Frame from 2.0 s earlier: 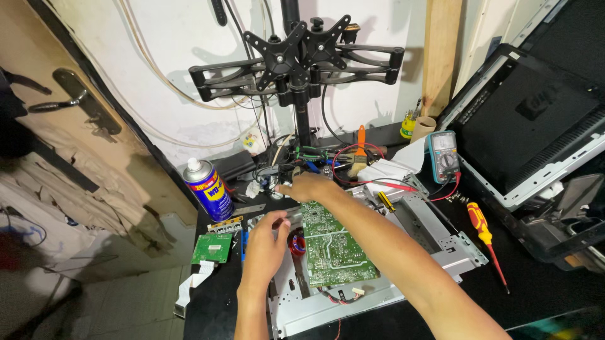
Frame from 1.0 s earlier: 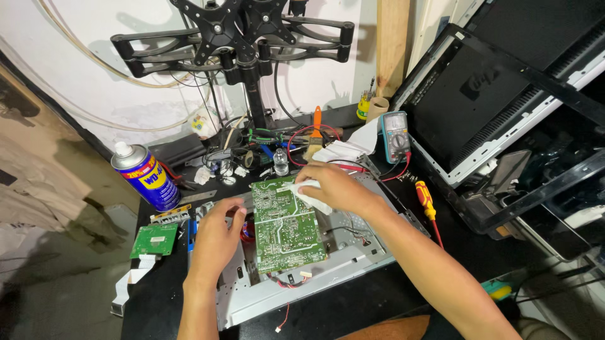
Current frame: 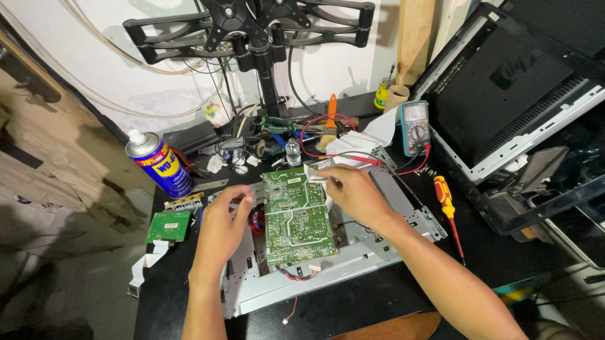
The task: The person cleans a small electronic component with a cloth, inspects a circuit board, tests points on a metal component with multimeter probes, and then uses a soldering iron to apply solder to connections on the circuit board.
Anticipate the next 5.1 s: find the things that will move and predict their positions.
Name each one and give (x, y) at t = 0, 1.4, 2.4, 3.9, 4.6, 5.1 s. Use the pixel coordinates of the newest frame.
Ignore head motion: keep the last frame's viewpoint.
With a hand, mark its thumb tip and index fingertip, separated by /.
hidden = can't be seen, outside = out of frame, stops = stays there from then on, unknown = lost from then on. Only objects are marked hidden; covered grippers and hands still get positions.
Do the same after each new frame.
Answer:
white cleaning tissue: (320, 181) (277, 187) (282, 198) (274, 206) (281, 200) (282, 202)
small metal heatsink component: (297, 179) hidden (255, 211) hidden hidden (260, 201)
left hand: (249, 198)/(248, 188) (274, 204)/(269, 196) (275, 205)/(274, 189) (274, 208)/(273, 202) (295, 217)/(273, 175) (275, 208)/(268, 187)
right hand: (329, 185)/(322, 176) (292, 198)/(289, 183) (293, 201)/(289, 185) (293, 202)/(289, 198) (294, 199)/(292, 193) (296, 196)/(291, 190)

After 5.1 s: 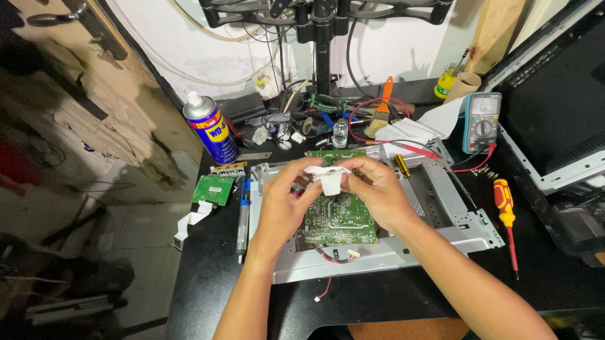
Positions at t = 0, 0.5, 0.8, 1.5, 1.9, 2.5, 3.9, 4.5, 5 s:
white cleaning tissue: (329, 179) (333, 184) (331, 185) (330, 182) (328, 181) (323, 183) (329, 195) stops
small metal heatsink component: (307, 176) (308, 181) (310, 181) (310, 181) (308, 177) (307, 178) (316, 185) stops
left hand: (323, 185)/(319, 162) (326, 186)/(323, 172) (327, 191)/(322, 181) (324, 186)/(323, 180) (322, 183)/(323, 173) (314, 181)/(320, 168) (325, 188)/(329, 182) stops
right hand: (344, 176)/(338, 169) (346, 177)/(341, 171) (342, 182)/(337, 176) (340, 181)/(335, 177) (341, 181)/(334, 171) (341, 186)/(333, 173) (336, 187)/(335, 179) stops

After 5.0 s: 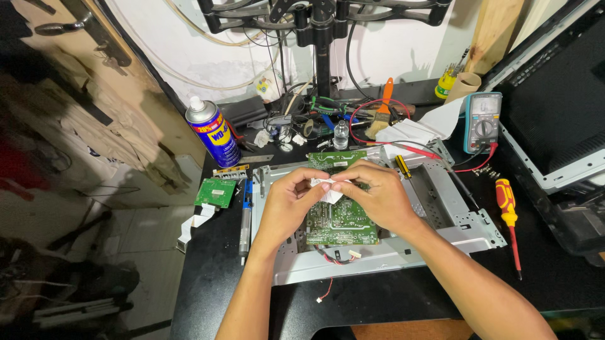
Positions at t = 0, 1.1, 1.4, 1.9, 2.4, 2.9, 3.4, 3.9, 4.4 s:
white cleaning tissue: (331, 193) (330, 179) (331, 180) (332, 180) (366, 166) (374, 116) (394, 106) (413, 105) (412, 107)
small metal heatsink component: (319, 182) (321, 179) (322, 178) (324, 179) (314, 166) (342, 96) (362, 86) (374, 91) (377, 89)
left hand: (327, 187)/(328, 178) (320, 177)/(321, 173) (324, 182)/(322, 175) (324, 184)/(320, 179) (306, 170)/(306, 157) (336, 108)/(330, 83) (357, 103)/(342, 67) (371, 103)/(352, 57) (374, 104)/(358, 71)
right hand: (336, 188)/(336, 178) (343, 178)/(340, 169) (340, 183)/(335, 172) (339, 182)/(338, 176) (367, 156)/(362, 151) (360, 109)/(356, 91) (383, 101)/(379, 81) (400, 101)/(404, 86) (399, 101)/(404, 84)

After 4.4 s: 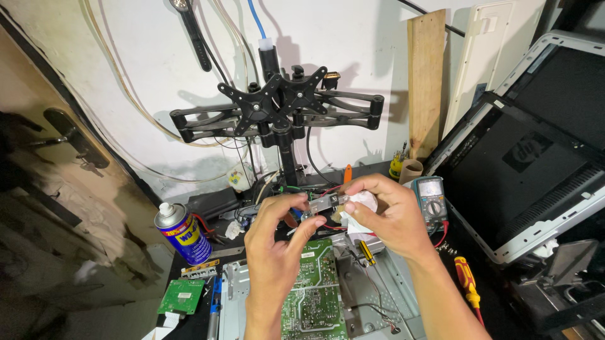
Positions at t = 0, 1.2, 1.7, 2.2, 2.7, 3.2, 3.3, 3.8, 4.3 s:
white cleaning tissue: (359, 212) (365, 210) (367, 211) (368, 211) (369, 211) (369, 212) (368, 212) (363, 222) (371, 215)
right hand: (348, 208)/(349, 194) (351, 210)/(352, 194) (351, 209)/(354, 193) (352, 208)/(353, 193) (353, 209)/(353, 193) (350, 211)/(351, 193) (350, 211)/(353, 194) (338, 234)/(341, 216) (346, 225)/(352, 206)

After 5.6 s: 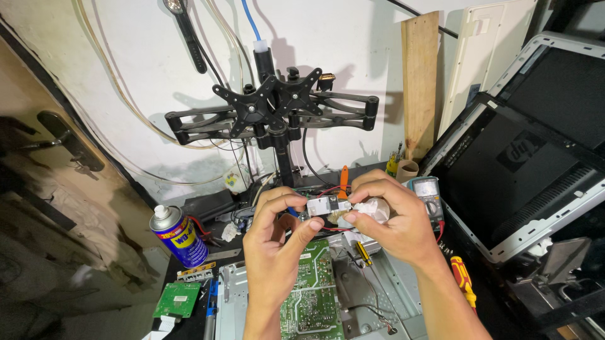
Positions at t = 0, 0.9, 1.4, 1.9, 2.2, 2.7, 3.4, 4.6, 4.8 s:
white cleaning tissue: (372, 211) (374, 211) (373, 212) (368, 214) (363, 218) (364, 212) (376, 220) (397, 256) (397, 256)
small metal heatsink component: (327, 205) (327, 206) (327, 206) (326, 203) (324, 205) (313, 203) (339, 223) (329, 274) (338, 284)
left hand: (319, 224)/(304, 203) (320, 226)/(305, 205) (318, 224)/(306, 201) (314, 216)/(306, 197) (311, 212)/(305, 198) (300, 205)/(292, 198) (326, 225)/(315, 208) (327, 300)/(316, 272) (341, 312)/(329, 275)
right hand: (349, 217)/(355, 200) (350, 219)/(356, 202) (349, 221)/(355, 203) (346, 222)/(354, 205) (340, 226)/(347, 210) (343, 220)/(349, 206) (381, 234)/(385, 225) (342, 251)/(336, 249) (341, 257)/(336, 263)

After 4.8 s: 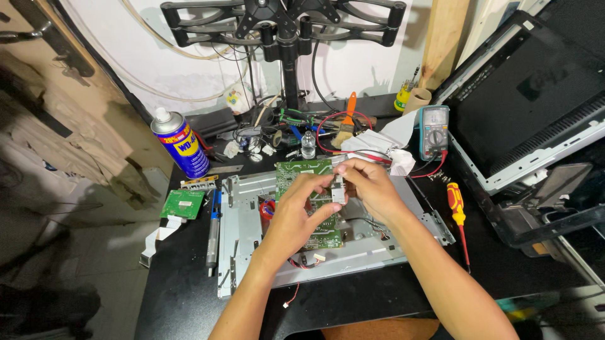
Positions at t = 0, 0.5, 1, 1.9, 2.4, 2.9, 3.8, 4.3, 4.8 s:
small metal heatsink component: (338, 190) (337, 192) (328, 194) (317, 187) (315, 186) (314, 184) (306, 176) (316, 192) (317, 188)
red and black multimeter probes: (373, 157) (373, 157) (378, 158) (385, 159) (385, 158) (381, 145) (370, 144) (353, 175) (358, 176)
left hand: (341, 210)/(332, 178) (343, 211)/(337, 170) (334, 208)/(325, 174) (324, 200)/(315, 169) (322, 198)/(313, 167) (322, 197)/(312, 165) (316, 194)/(301, 161) (308, 191)/(305, 183) (325, 216)/(321, 179)
right hand: (342, 169)/(336, 175) (342, 171)/(336, 176) (375, 149)/(366, 154) (402, 172)/(410, 163) (404, 174)/(410, 162) (392, 144)/(389, 137) (375, 156)/(383, 132) (346, 163)/(339, 166) (353, 157)/(347, 169)

